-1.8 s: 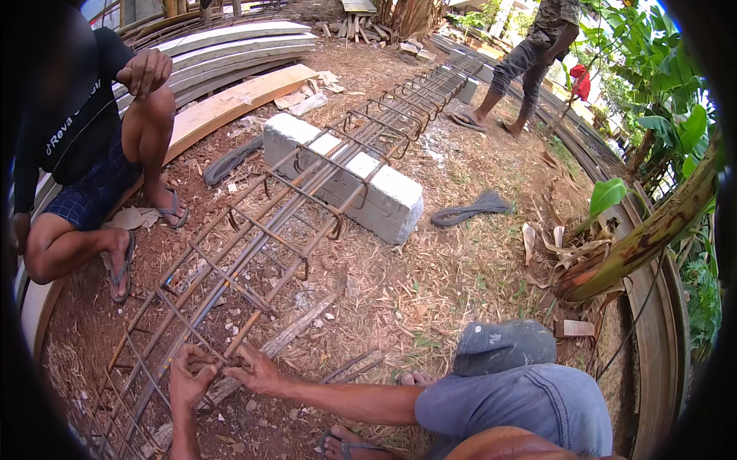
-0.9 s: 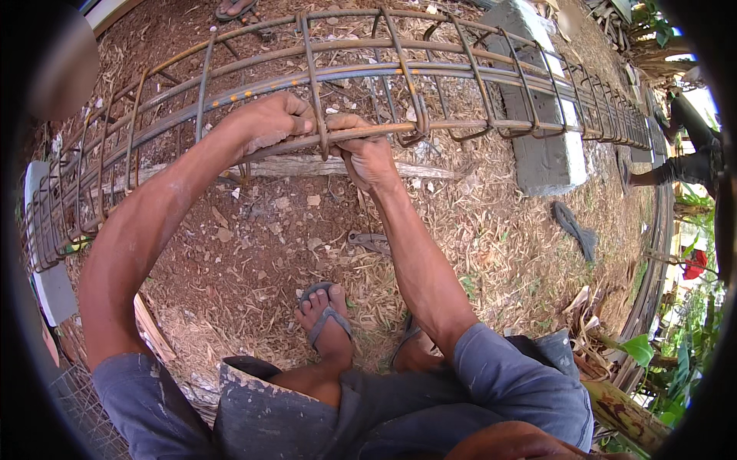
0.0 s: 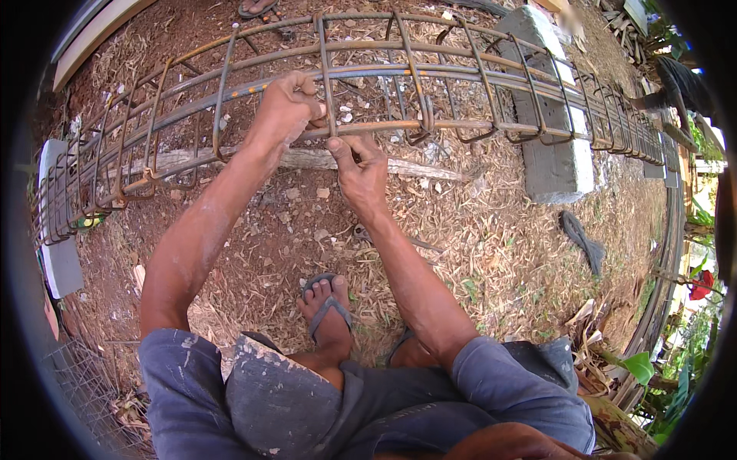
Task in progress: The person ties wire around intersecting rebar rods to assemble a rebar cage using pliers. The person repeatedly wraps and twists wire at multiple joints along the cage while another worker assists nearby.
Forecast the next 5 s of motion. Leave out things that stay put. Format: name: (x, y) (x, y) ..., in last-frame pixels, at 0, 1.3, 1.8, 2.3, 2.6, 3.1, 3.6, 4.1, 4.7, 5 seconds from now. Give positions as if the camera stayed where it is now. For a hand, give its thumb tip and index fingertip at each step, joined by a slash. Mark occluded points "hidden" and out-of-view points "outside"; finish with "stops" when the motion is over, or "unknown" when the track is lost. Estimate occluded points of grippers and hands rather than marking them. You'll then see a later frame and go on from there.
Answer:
long-handled steel pliers: (374, 236) (374, 236) (391, 238) (407, 236) (497, 168) (388, 121) (403, 151) (402, 191) (411, 229) (432, 217)
thin tie wire: (329, 127) (350, 134) (361, 155) (363, 153) (366, 146) (374, 126) (360, 133) (347, 142) (355, 138) (364, 138)
left hand: (326, 107)/(319, 100) (345, 134)/(341, 87) (349, 152)/(335, 124) (353, 149)/(337, 121) (366, 147)/(345, 122) (374, 135)/(341, 141) (362, 131)/(348, 135) (350, 148)/(341, 127) (416, 193)/(426, 184) (402, 200)/(401, 197)
right hand: (328, 142)/(331, 142) (385, 161)/(392, 164) (414, 253)/(407, 220) (421, 260)/(429, 243) (508, 194)/(501, 173) (449, 119)/(424, 107) (401, 167)/(436, 176) (382, 210)/(402, 232) (404, 218)/(405, 241) (434, 255)/(433, 231)

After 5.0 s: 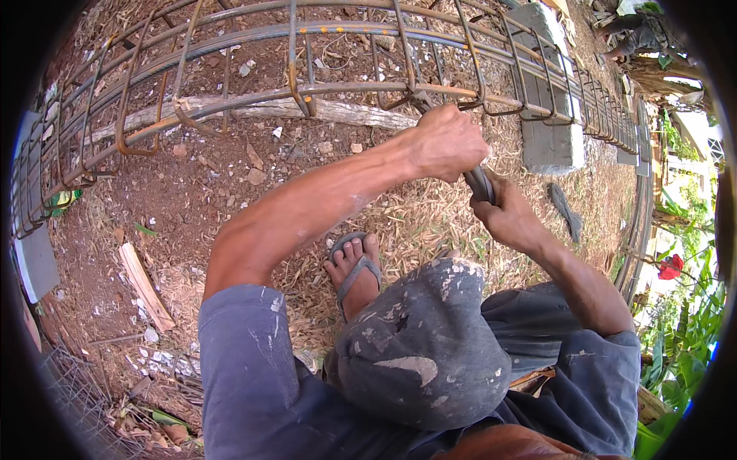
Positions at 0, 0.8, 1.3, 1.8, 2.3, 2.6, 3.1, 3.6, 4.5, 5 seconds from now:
long-handled steel pliers: (473, 176) (500, 149) (509, 145) (503, 113) (498, 124) (496, 127) (479, 105) (504, 165) (427, 172) (406, 165)
thin tie wire: (413, 97) (413, 92) (418, 95) (421, 91) (420, 90) (412, 90) (415, 88) (414, 113) (411, 167) (351, 172)
left hand: (447, 158)/(446, 155) (495, 139)/(500, 128) (505, 153)/(530, 129) (514, 114)/(526, 99) (500, 127)/(501, 128) (503, 134)/(517, 116) (513, 123)/(517, 99) (502, 162)/(519, 142) (422, 174)/(405, 149) (296, 103)/(272, 83)
right hand: (480, 209)/(472, 189) (506, 192)/(523, 138) (512, 165)/(511, 176) (535, 124)/(547, 101) (525, 153)/(521, 149) (508, 158)/(515, 144) (538, 125)/(535, 107) (507, 195)/(515, 200) (435, 188)/(429, 194) (342, 173)/(336, 180)

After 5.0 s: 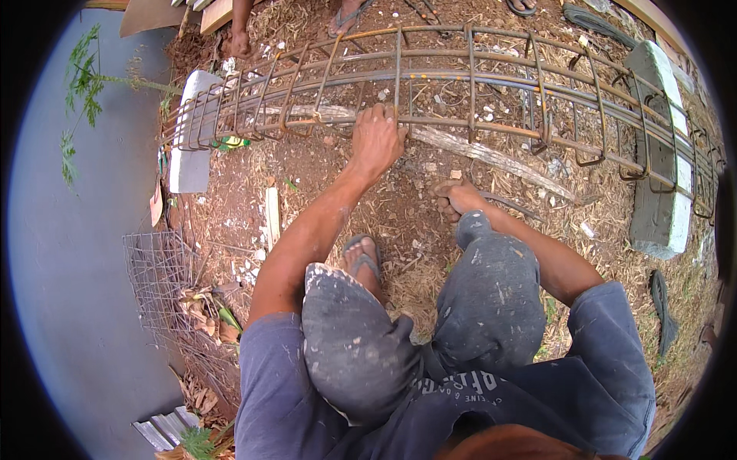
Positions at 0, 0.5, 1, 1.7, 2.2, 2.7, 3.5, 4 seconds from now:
long-handled steel pliers: (489, 199) (505, 208) stops
thin tie wire: (443, 193) (458, 165) (467, 240) (422, 201) (443, 208) (440, 208) (441, 213) (434, 210)
left hand: (404, 130)/(389, 113) (411, 129)/(399, 117) (415, 140)/(410, 126) (368, 134)/(344, 95) (305, 119)/(296, 103) (285, 122)/(284, 114) (246, 119)/(239, 117) (308, 138)/(303, 122)
right hand: (435, 192)/(430, 196) (457, 163)/(453, 165) (468, 244)/(461, 245) (427, 203)/(420, 203) (449, 210)/(443, 211) (447, 211)/(441, 210) (447, 215)/(441, 215) (434, 219)/(428, 219)

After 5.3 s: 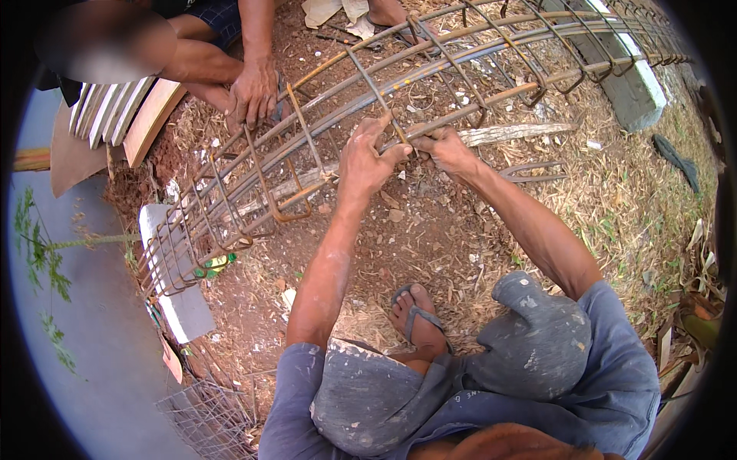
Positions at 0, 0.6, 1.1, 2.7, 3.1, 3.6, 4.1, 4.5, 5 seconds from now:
long-handled steel pliers: (532, 174) (532, 174) (532, 174) (532, 174) (532, 174) (524, 172) (516, 171) (519, 173) (531, 189)
thin tie wire: (410, 143) (404, 141) (388, 152) (411, 146) (416, 154) (409, 136) (410, 146) (408, 143) (415, 135)
left hand: (407, 152)/(392, 118) (403, 152)/(404, 139) (390, 158)/(391, 133) (404, 146)/(398, 142) (406, 146)/(399, 137) (408, 146)/(401, 142) (409, 153)/(387, 132) (411, 153)/(393, 132) (419, 149)/(403, 129)
right hand: (410, 141)/(404, 141) (409, 144)/(406, 150) (392, 158)/(396, 147) (409, 144)/(417, 156) (422, 175)/(425, 163) (430, 128)/(427, 122) (502, 177)/(503, 154) (537, 179)/(522, 159) (542, 196)/(536, 174)

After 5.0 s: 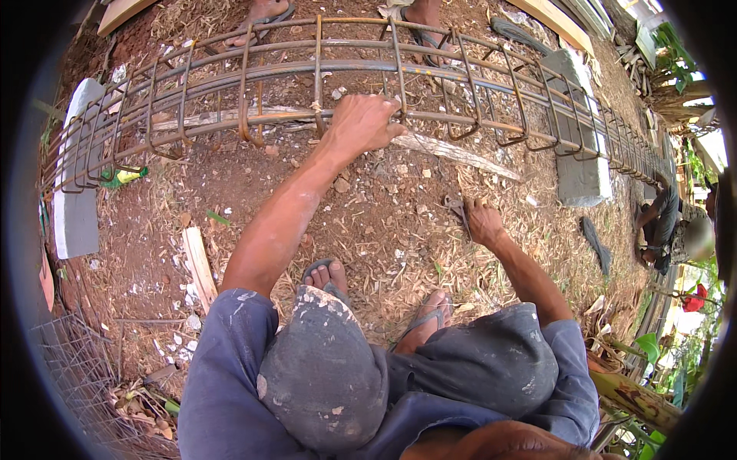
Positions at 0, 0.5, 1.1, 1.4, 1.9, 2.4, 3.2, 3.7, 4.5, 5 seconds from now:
long-handled steel pliers: (464, 216) (494, 142) (472, 137) (485, 153) (493, 172) (487, 198) (506, 167) (473, 126) (493, 133) (490, 198)
thin tie wire: (403, 121) (415, 120) (414, 121) (417, 116) (427, 129) (425, 124) (413, 125) (415, 128) (419, 128) (421, 162)
left hand: (401, 134)/(394, 111) (411, 133)/(398, 121) (404, 130)/(395, 125) (444, 129)/(433, 114) (475, 159)/(480, 157) (491, 182)/(481, 173) (508, 153)/(507, 138) (501, 118)/(503, 108) (492, 136)/(495, 111) (469, 193)/(486, 172)
right hand: (473, 226)/(474, 206) (493, 152)/(477, 126) (473, 149)/(487, 153) (461, 131)/(475, 170) (492, 190)/(504, 201) (465, 215)/(476, 211) (505, 192)/(528, 204) (521, 125)/(527, 107) (513, 133)/(524, 116) (483, 228)/(493, 229)

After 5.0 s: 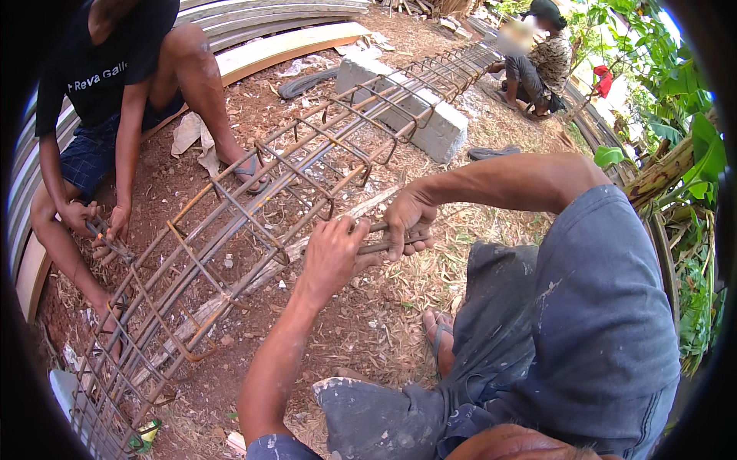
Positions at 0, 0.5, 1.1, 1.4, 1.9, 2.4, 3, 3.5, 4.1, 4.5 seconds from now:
long-handled steel pliers: (374, 238) (357, 283) (347, 284) (347, 284) (347, 284) (347, 284) (347, 284) (347, 284) (347, 284) hidden
thin tie wire: (310, 266) (334, 284) (245, 303) (234, 307) (228, 305) (225, 325) (226, 311) (232, 307) (248, 300) (247, 314)
left hand: (360, 251)/(354, 226) (337, 303)/(336, 289) (234, 310)/(212, 287) (234, 315)/(217, 291) (236, 313)/(220, 292) (230, 315)/(224, 292) (218, 313)/(220, 292) (219, 311)/(220, 306) (231, 313)/(233, 305) (239, 312)/(218, 285)
right hand: (390, 262)/(398, 254) (364, 293)/(353, 279) (267, 306)/(256, 304) (240, 306)/(233, 307) (233, 303)/(225, 300) (229, 303)/(225, 307) (228, 319)/(230, 306) (231, 317)/(239, 312) (236, 314)/(237, 311) (265, 320)/(263, 319)

